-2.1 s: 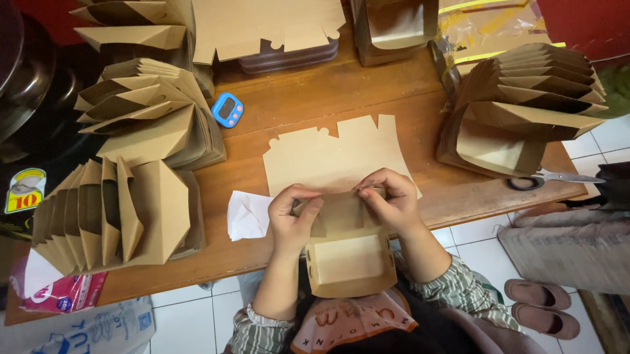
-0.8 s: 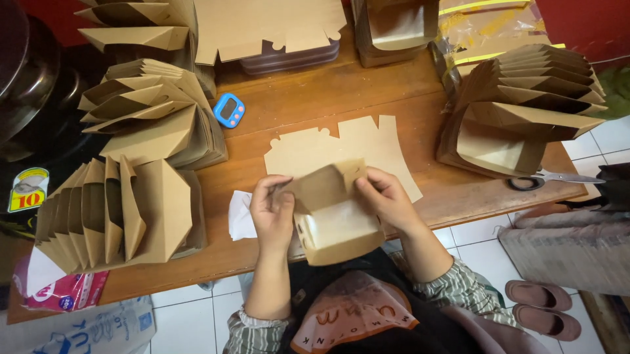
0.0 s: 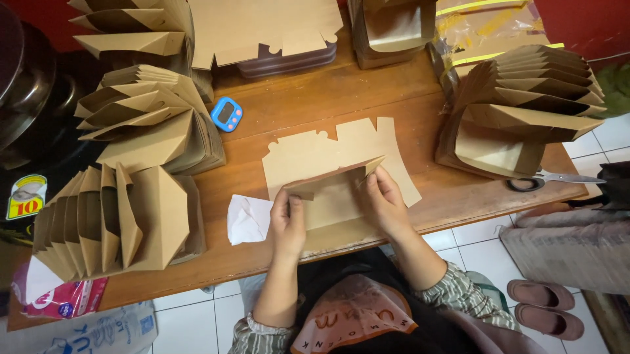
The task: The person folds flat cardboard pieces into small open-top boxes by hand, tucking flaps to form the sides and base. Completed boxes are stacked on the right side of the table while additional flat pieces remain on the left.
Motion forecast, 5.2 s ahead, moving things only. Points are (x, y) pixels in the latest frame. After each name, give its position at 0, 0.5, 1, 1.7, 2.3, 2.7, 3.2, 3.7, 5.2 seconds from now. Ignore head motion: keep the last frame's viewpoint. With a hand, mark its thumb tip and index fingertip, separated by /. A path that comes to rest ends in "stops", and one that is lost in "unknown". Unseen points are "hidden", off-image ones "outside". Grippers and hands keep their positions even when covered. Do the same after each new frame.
folded brown cardboard box: (337, 205) (329, 204) (320, 192) (338, 199) (359, 184) (474, 160) (488, 137) (501, 127) (492, 129)
left hand: (293, 196)/(303, 184) (286, 195)/(296, 184) (281, 191)/(293, 199) (279, 213)/(292, 177) (313, 177)/(309, 160) (417, 146)/(419, 132) (442, 110)/(439, 102) (459, 102)/(459, 100) (461, 113)/(456, 93)
right hand: (369, 177)/(357, 163) (368, 176)/(349, 175) (363, 184)/(351, 182) (377, 174)/(373, 156) (411, 188)/(409, 162) (537, 183)/(531, 158) (552, 149)/(540, 144) (549, 148)/(556, 125) (538, 129)/(547, 125)

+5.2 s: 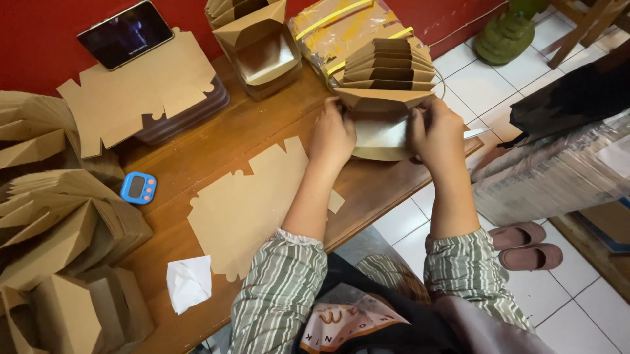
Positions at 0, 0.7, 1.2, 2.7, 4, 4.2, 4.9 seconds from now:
left hand: (348, 118)/(339, 102) (342, 118)/(338, 107) (356, 124)/(334, 92) (203, 254)/(208, 242) (180, 268)/(179, 256) (183, 271)/(180, 258) (212, 226)/(196, 207)
right hand: (414, 111)/(421, 105) (420, 114)/(421, 112) (413, 115)/(412, 98) (255, 273)/(241, 243) (269, 247)/(244, 245) (271, 238)/(254, 233) (258, 270)/(233, 260)

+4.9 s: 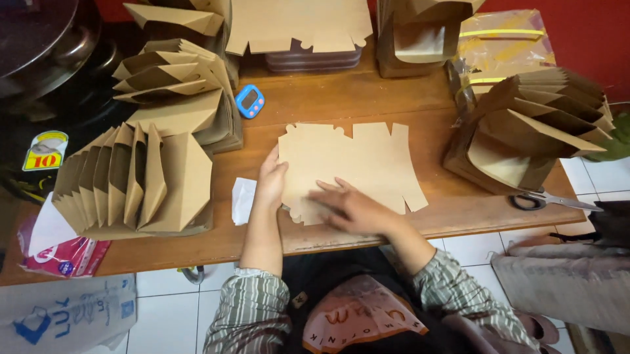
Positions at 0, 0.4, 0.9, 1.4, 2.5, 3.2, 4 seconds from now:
left hand: (292, 162)/(284, 139) (287, 167)/(280, 139) (328, 154)/(308, 138) (340, 164)/(317, 145) (294, 158)/(290, 143) (312, 149)/(316, 143) (322, 148)/(315, 135)
right hand: (327, 217)/(309, 198) (326, 185)/(315, 167) (328, 181)/(324, 178) (335, 173)/(325, 172) (327, 187)/(317, 170) (327, 188)/(320, 171) (343, 164)/(340, 145)

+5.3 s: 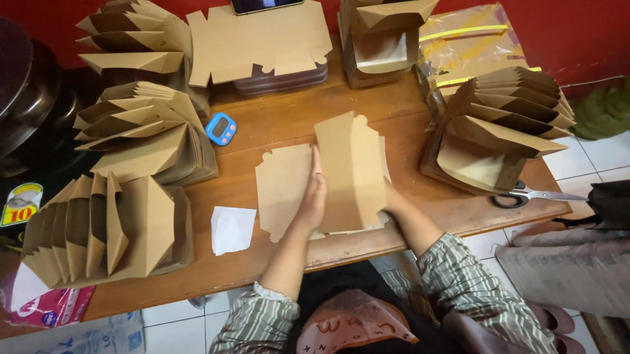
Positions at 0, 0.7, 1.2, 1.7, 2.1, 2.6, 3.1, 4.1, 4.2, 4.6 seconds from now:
die-cut brown cardboard sheet: (351, 177) (350, 176) (326, 186) (321, 182) (322, 188) (315, 192) (313, 187) (309, 190) (311, 190) (314, 187)
left hand: (318, 173)/(316, 148) (331, 176)/(321, 154) (272, 187)/(262, 152) (269, 196)/(252, 174) (276, 201)/(261, 174) (276, 203)/(262, 175) (261, 195)/(245, 168) (353, 213)/(359, 212) stops
right hand: (335, 192)/(332, 182) (326, 191)/(323, 157) (310, 207)/(296, 186) (382, 163)/(384, 140) (379, 180)/(379, 148) (346, 178)/(353, 155) (373, 188)/(371, 168) (366, 222)/(363, 207) (365, 222)/(365, 211) (372, 213)/(368, 208)

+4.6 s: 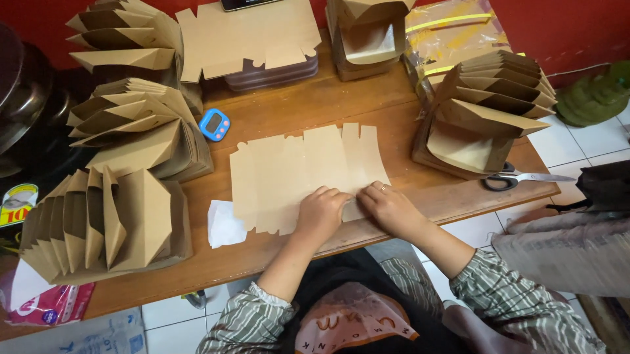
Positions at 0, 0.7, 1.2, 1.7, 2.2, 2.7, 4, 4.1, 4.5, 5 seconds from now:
die-cut brown cardboard sheet: (307, 178) (306, 180) (307, 177) (307, 176) (307, 174) (305, 170) (310, 170) (311, 168) (319, 165) (320, 167)
left hand: (344, 201)/(349, 200) (335, 210)/(341, 201) (332, 202)/(333, 194) (333, 203)/(322, 185) (331, 203)/(308, 157) (301, 200)/(307, 197) (297, 228)/(289, 176) (279, 214)/(289, 197) (295, 205)/(300, 207) (297, 206)/(294, 185)
right hand: (366, 201)/(361, 197) (364, 195)/(358, 184) (351, 194)/(348, 191) (339, 204)/(341, 184) (338, 197)/(336, 185) (337, 190)/(344, 188) (331, 193)/(332, 190) (333, 194)/(338, 190) (321, 219)/(310, 201) (307, 203)/(302, 187)

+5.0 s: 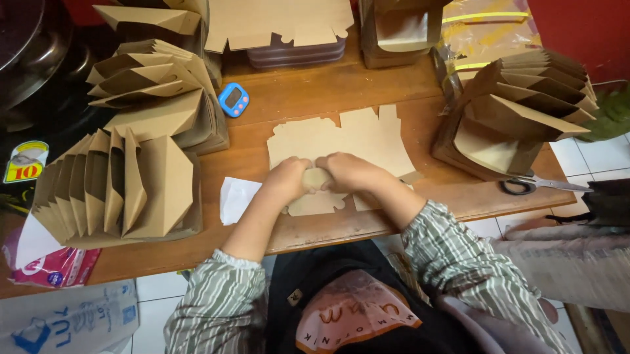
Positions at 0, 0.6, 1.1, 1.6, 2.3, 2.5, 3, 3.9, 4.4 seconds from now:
left hand: (312, 192)/(311, 171) (310, 213)/(285, 156) (284, 195)/(286, 190) (292, 200)/(286, 176) (282, 148)/(282, 133) (283, 144)/(286, 142) (278, 151)/(286, 150) (291, 157)/(291, 133) (302, 164)/(303, 152)
right hand: (324, 190)/(319, 173) (323, 179)/(324, 170) (320, 179)/(327, 173) (323, 179)/(319, 174) (328, 189)/(322, 191) (329, 189)/(324, 191) (320, 196)/(320, 193) (310, 149)/(314, 145) (312, 154)/(313, 153)

